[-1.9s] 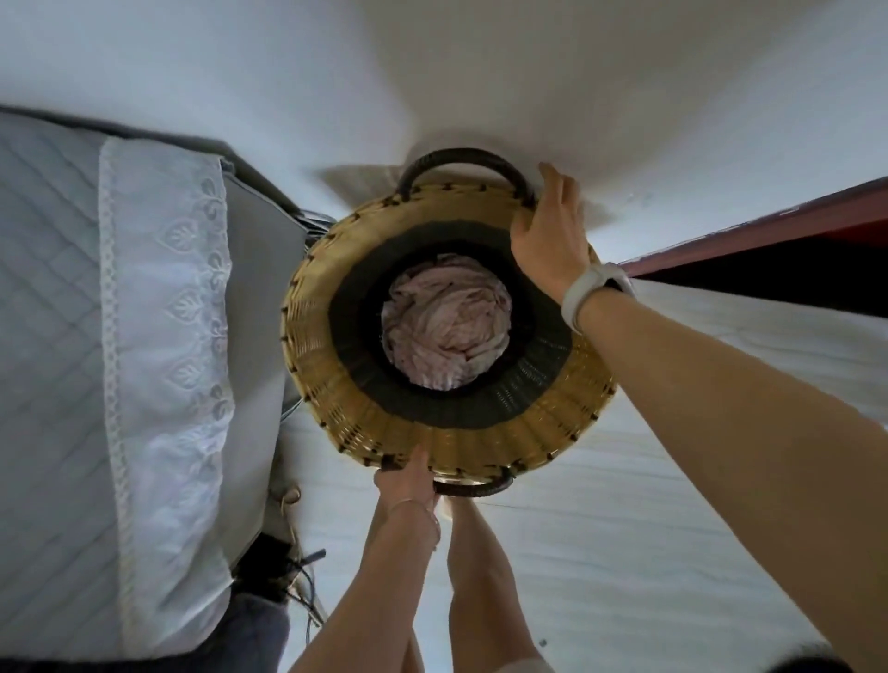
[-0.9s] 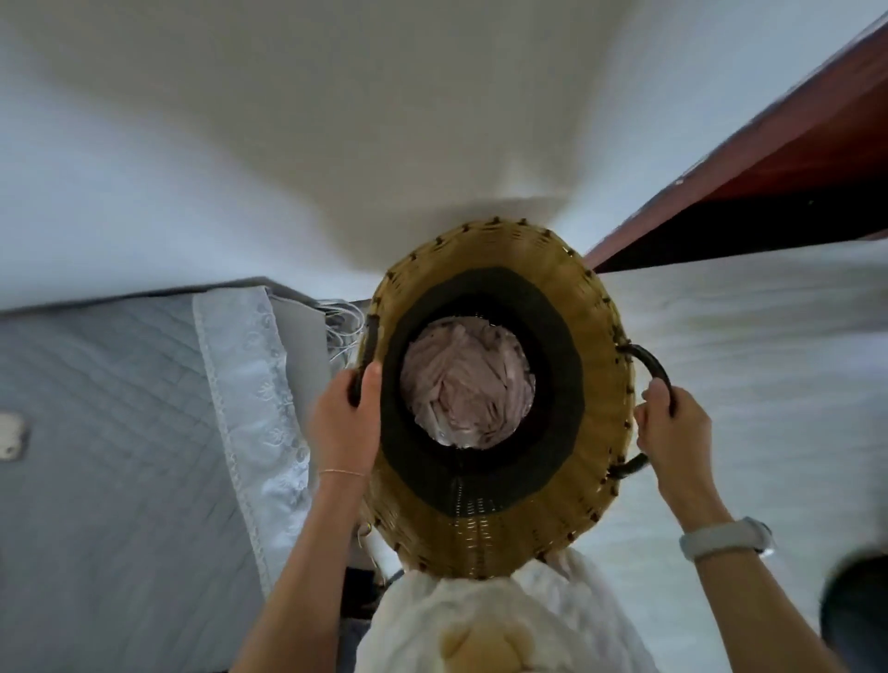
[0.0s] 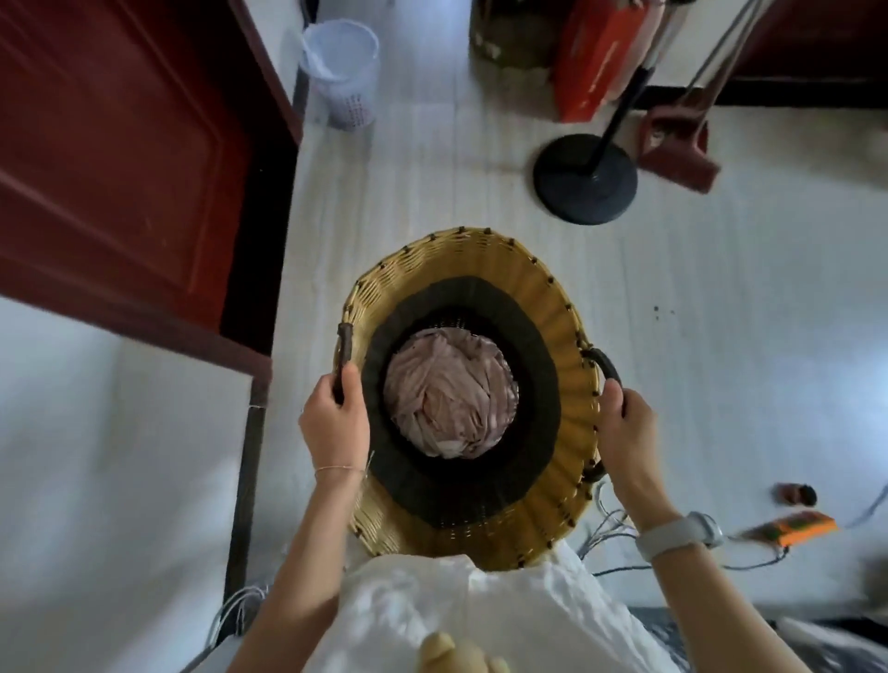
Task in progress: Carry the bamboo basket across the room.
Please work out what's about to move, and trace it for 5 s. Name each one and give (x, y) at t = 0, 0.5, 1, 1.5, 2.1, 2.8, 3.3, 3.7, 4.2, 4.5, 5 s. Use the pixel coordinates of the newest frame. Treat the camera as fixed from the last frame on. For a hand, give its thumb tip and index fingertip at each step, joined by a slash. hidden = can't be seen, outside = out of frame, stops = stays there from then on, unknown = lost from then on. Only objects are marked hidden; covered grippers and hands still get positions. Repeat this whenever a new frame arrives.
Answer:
woven bamboo basket with pink cloth: (466, 398) (793, 341) outside outside outside outside outside outside outside outside outside
left hand: (353, 357)/(363, 377) (695, 242)/(680, 275) (880, 146)/(861, 173) outside outside outside outside outside outside outside outside
right hand: (615, 377)/(603, 410) outside outside outside outside outside outside outside outside outside outside

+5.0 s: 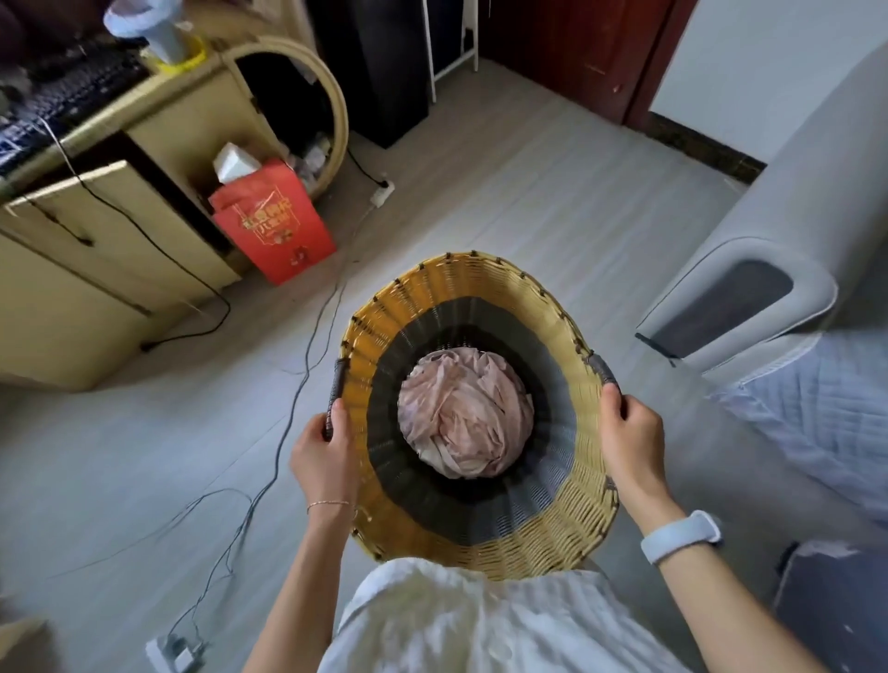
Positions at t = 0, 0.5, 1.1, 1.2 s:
woven bamboo basket with pink cloth: (475, 416) (493, 205) (555, 78) (575, 59)
left hand: (337, 394)/(351, 432) (395, 182)/(400, 205) (488, 52)/(487, 64) (514, 25)/(512, 46)
right hand: (609, 376)/(604, 419) (599, 178)/(589, 201) (648, 88)/(636, 99) (668, 65)/(653, 83)

